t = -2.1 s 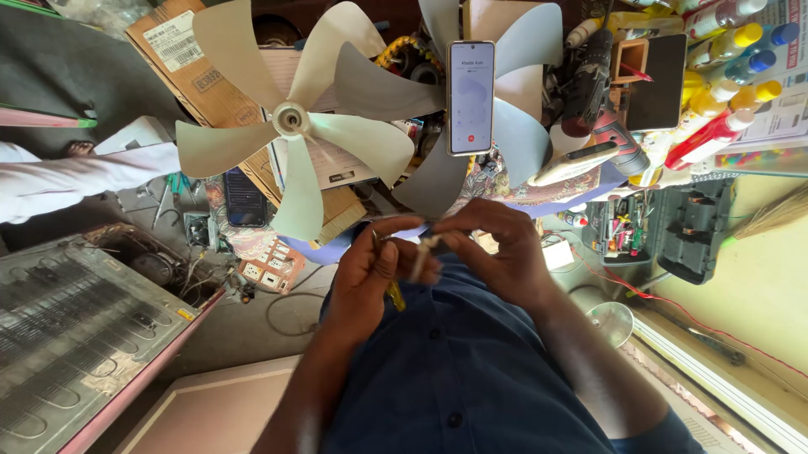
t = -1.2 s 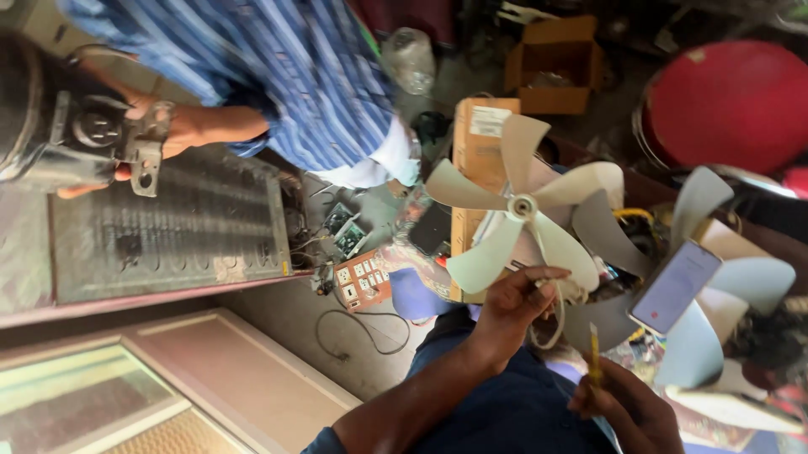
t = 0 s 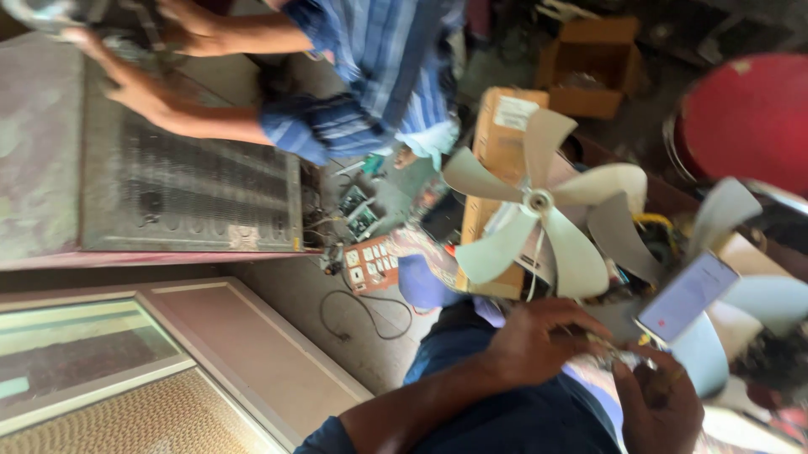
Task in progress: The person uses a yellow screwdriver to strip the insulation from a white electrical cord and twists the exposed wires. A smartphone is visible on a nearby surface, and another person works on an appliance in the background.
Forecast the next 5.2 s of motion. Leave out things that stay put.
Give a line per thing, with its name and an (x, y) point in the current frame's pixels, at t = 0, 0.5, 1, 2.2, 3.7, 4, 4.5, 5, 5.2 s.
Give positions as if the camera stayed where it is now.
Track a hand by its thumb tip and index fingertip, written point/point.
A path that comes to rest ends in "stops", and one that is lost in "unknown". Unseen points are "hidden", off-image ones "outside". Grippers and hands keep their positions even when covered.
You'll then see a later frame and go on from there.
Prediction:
yellow screwdriver: (646, 363) (649, 413) (651, 408) (595, 377) (576, 383) (588, 383) (609, 411) (571, 381) (588, 394)
white electrical cord: (611, 357) (614, 338) (612, 346) (597, 364) (581, 364) (586, 364) (582, 371) (579, 365) (586, 365)
left hand: (599, 350)/(600, 336) (591, 336)/(608, 319) (577, 332)/(604, 326) (563, 331)/(592, 338) (557, 337)/(585, 342) (551, 341)/(584, 345) (552, 347)/(582, 349) (556, 344)/(586, 346) (566, 359)/(598, 358)
right hand: (616, 364)/(631, 346) (630, 400)/(643, 384) (635, 389)/(636, 375) (620, 391)/(597, 379) (596, 399)/(580, 382) (597, 405)/(599, 385) (591, 404)/(594, 386) (592, 388)/(568, 382) (587, 407)/(589, 387)

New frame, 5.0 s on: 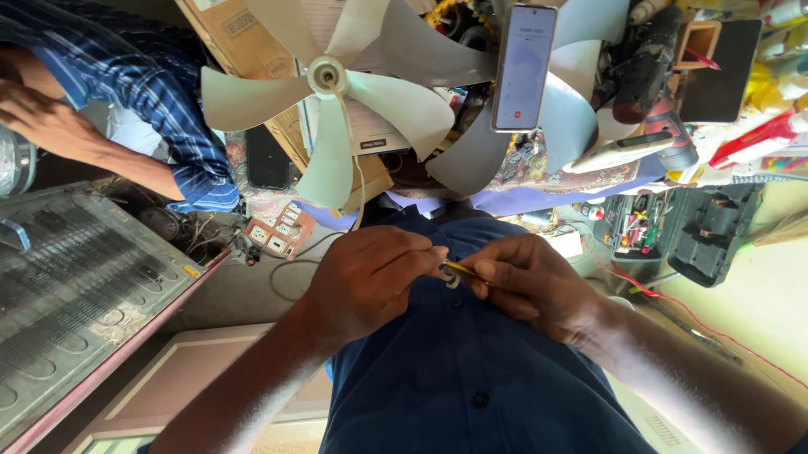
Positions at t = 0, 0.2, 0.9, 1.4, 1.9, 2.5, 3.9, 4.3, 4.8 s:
yellow screwdriver: (467, 270) (485, 274) (510, 298) (494, 300) (492, 310) (490, 322) hidden hidden hidden
white electrical cord: (448, 272) (453, 268) (347, 264) (491, 269) (478, 309) (384, 237) (451, 308) (451, 304) (458, 308)
left hand: (420, 264)/(440, 253) (437, 272)/(457, 257) (460, 299)/(472, 278) (469, 291)/(476, 287) (465, 330)/(469, 308) (465, 318)/(474, 301) (427, 318)/(447, 297) (427, 323)/(437, 294) (428, 329)/(440, 302)
right hand: (486, 265)/(467, 271) (490, 288)/(482, 267) (506, 307)/(479, 293) (505, 303)/(493, 283) (500, 315)/(489, 303) (509, 327)/(483, 343) (460, 331)/(462, 321) (455, 329)/(458, 315) (462, 321)/(470, 307)

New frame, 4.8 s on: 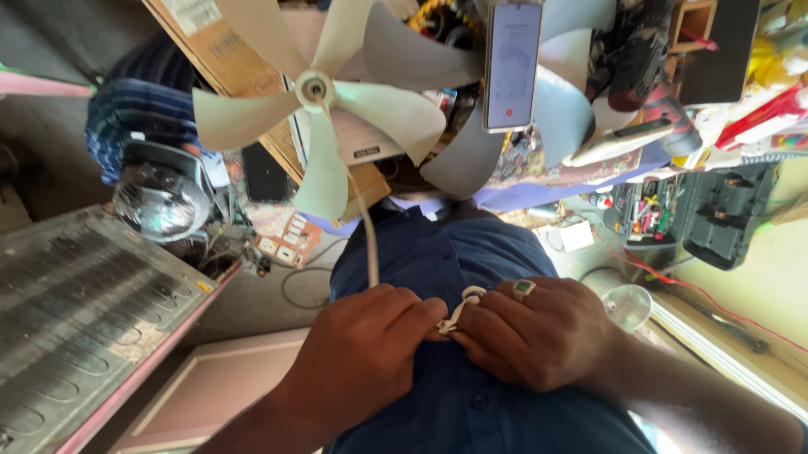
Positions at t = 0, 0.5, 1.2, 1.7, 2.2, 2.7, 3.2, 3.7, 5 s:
yellow screwdriver: hidden hidden (419, 217) (349, 227) (350, 225) (354, 229) (359, 230) (368, 231) (484, 229)
white electrical cord: (457, 313) (445, 215) (339, 194) (260, 200) (256, 199) (259, 202) (267, 206) (277, 207) (447, 220)
smartphone with lit call screen: (513, 66) (513, 66) (513, 66) (521, 69) (524, 72) (524, 72) (520, 70) (522, 75) (551, 65)
left hand: (428, 334)/(439, 308) (420, 232)/(428, 222) (365, 199)/(383, 193) (287, 208)/(303, 204) (287, 203)/(301, 201) (287, 206)/(304, 204) (295, 208)/(312, 205) (304, 208)/(319, 204) (515, 236)/(502, 218)
right hand: (461, 326)/(468, 312) (502, 270)/(495, 236) (428, 232)/(430, 179) (496, 76)/(559, 35) (499, 75)/(554, 48) (498, 76)/(552, 52) (494, 77)/(549, 47) (488, 85)/(552, 46) (487, 248)/(478, 219)

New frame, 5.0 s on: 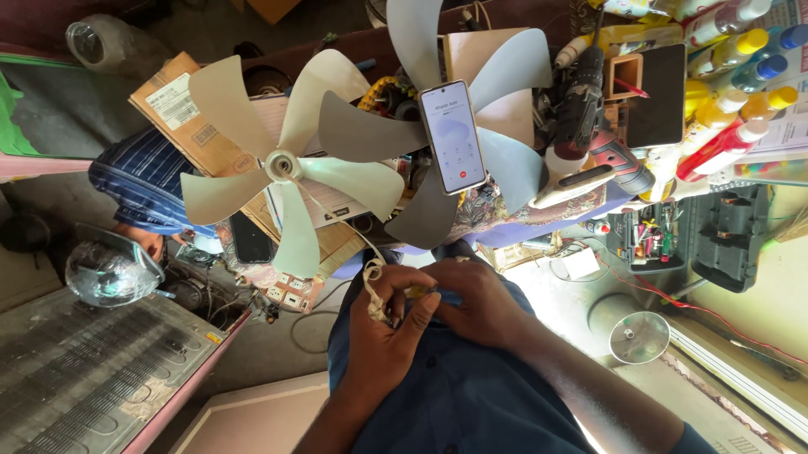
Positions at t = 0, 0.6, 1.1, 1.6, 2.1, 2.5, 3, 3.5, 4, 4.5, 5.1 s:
yellow screwdriver: (417, 291) (467, 300) (487, 308) (477, 324) (477, 329) (470, 326) (466, 327) (466, 330) (464, 331) (463, 332) (472, 323)
white electrical cord: (375, 290) (401, 292) (429, 301) (422, 317) (425, 320) (424, 316) (421, 319) (431, 322) (414, 318) (423, 323) (433, 320)
left hand: (436, 299)/(427, 282) (431, 319)/(422, 303) (429, 322)/(422, 301) (408, 330)/(417, 317) (413, 336)/(424, 324) (415, 335)/(427, 321) (402, 332)/(428, 321) (412, 331)/(427, 322) (415, 336)/(408, 313) (416, 334)/(419, 316) (416, 327)/(433, 320)
right hand: (429, 305)/(416, 280) (475, 311)/(459, 279) (487, 319)/(484, 299) (485, 330)/(479, 315) (486, 337)/(484, 319) (489, 334)/(486, 315) (489, 332)/(483, 313) (485, 334)/(478, 324) (487, 340)/(474, 318) (484, 339)/(471, 321) (491, 336)/(478, 315)

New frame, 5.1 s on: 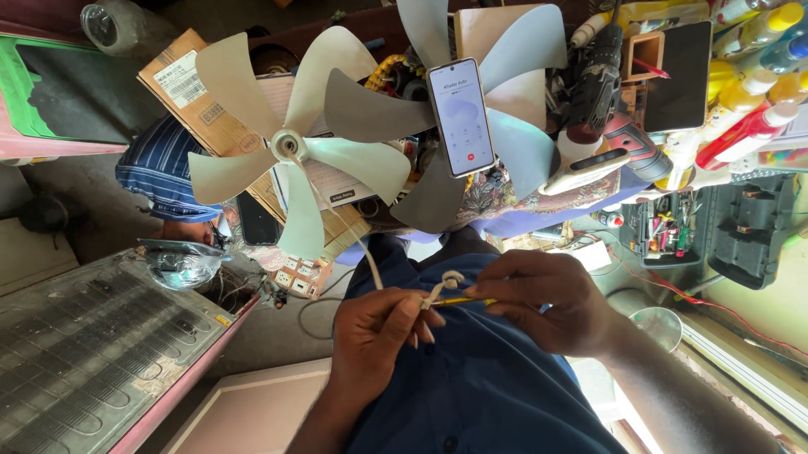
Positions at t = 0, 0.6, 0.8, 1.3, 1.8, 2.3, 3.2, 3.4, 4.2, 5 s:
white electrical cord: (432, 296) (421, 281) (424, 276) (420, 283) (433, 292) (416, 281) (420, 282) (418, 287) stops
left hand: (414, 303)/(432, 298) (405, 298)/(417, 275) (413, 300)/(421, 278) (412, 303)/(416, 278) (416, 303)/(421, 287) (411, 298)/(409, 274) (419, 306)/(417, 274) (419, 305)/(417, 285) stops

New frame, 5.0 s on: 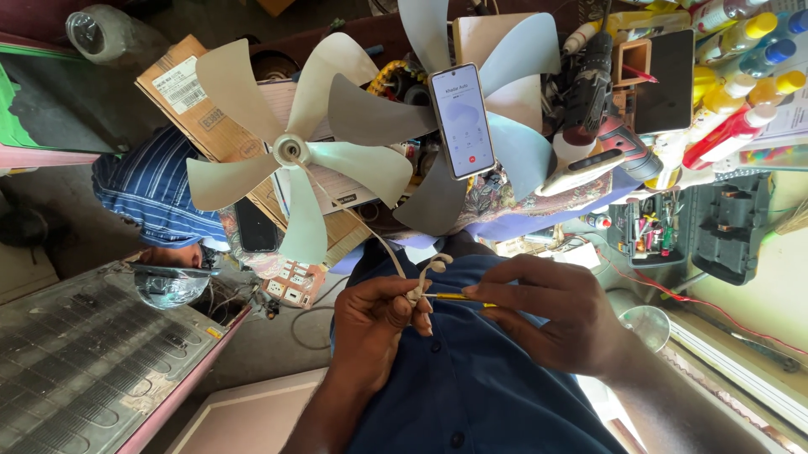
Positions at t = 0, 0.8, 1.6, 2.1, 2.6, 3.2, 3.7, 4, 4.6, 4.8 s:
yellow screwdriver: (462, 298) (466, 305) (469, 308) (492, 318) (511, 302) (496, 313) (458, 301) (458, 298) (462, 290) (456, 284)
white electrical cord: (418, 289) (431, 296) (438, 290) (446, 310) (432, 293) (423, 297) (420, 285) (416, 277) (405, 263) (405, 264)
left hand: (405, 303)/(422, 287) (420, 308)/(431, 299) (434, 312)/(431, 300) (428, 318)/(441, 309) (429, 329)/(436, 311) (432, 314)/(416, 266) (432, 308)/(403, 255) (432, 300)/(408, 262) (433, 287)/(422, 263) (434, 289)/(433, 274)
right hand: (488, 316)/(475, 292) (498, 317)/(486, 306) (496, 326)/(478, 302) (505, 331)/(487, 309) (513, 316)/(490, 290) (477, 318)/(476, 291) (475, 319)/(473, 307) (473, 316)/(470, 302) (482, 319)/(460, 290) (485, 314)/(470, 293)

